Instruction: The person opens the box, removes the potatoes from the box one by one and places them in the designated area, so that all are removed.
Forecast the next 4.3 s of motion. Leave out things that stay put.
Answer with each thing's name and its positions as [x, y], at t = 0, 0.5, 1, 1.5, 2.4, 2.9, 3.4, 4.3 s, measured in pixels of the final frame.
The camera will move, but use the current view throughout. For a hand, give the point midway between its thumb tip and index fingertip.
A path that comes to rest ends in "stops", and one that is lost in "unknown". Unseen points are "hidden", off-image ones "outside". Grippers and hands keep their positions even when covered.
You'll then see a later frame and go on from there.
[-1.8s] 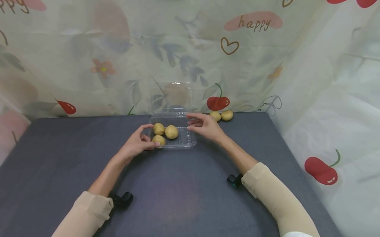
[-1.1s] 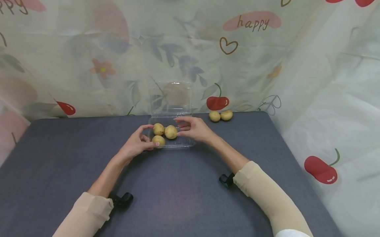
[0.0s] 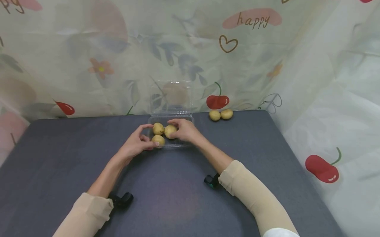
small yellow potato: [171, 132] [171, 132] [170, 131] [170, 129] [177, 121] [183, 119] [192, 119] [207, 120]
right hand: [169, 129] [169, 130] [168, 130] [168, 128] [173, 121] [180, 119] [189, 118] [204, 119]

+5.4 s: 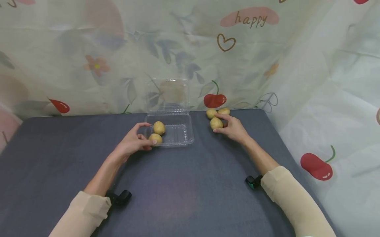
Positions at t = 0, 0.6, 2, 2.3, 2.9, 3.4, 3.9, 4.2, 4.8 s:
right hand: [213, 122] [214, 123] [215, 117] [213, 117] [202, 116] [192, 116] [181, 118] [174, 119] [165, 121]

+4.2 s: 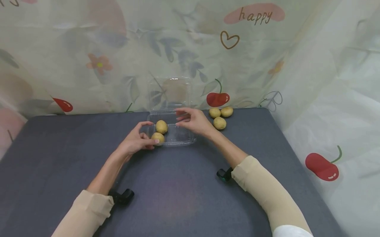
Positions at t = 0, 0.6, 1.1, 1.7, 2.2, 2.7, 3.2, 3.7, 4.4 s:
small yellow potato: [161, 127] [161, 127] [161, 127] [161, 127] [162, 127] [162, 126] [164, 123] [169, 118] [180, 114]
right hand: [176, 118] [168, 120] [163, 123] [161, 125] [162, 126] [162, 125] [164, 123] [169, 118] [179, 114]

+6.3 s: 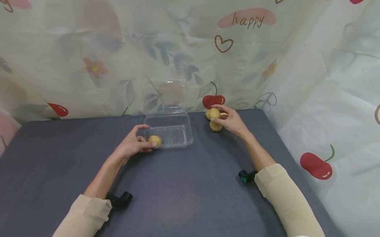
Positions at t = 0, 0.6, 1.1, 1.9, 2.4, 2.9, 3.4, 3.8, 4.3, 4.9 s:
small yellow potato: [214, 115] [222, 116] [226, 119] [227, 123] stops
right hand: [211, 113] [219, 113] [223, 116] [225, 120] [224, 121] [225, 119] [223, 116] [215, 117] [206, 119] [193, 124]

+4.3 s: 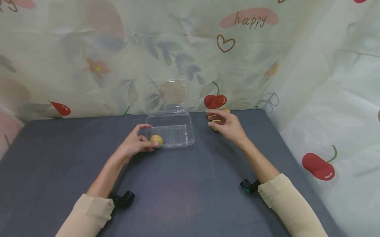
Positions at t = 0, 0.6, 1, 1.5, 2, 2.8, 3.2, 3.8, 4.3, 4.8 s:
small yellow potato: [157, 140] [157, 140] [157, 140] [157, 140] [157, 140] [156, 140] [156, 140] [158, 134] [165, 126] [173, 122]
right hand: [208, 119] [194, 124] [182, 127] [172, 131] [165, 132] [156, 137] [155, 138] [157, 131] [164, 125] [171, 121]

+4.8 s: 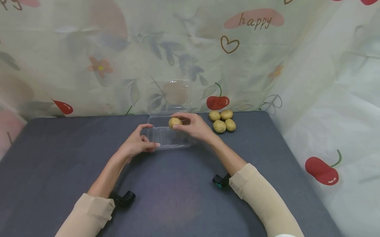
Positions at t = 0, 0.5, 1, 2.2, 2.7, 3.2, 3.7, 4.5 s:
small yellow potato: [175, 123] [186, 123] [195, 124] [218, 128] [226, 131] [229, 133] stops
right hand: [173, 122] [184, 121] [193, 122] [215, 126] [222, 129] [225, 131] [226, 132] [229, 132]

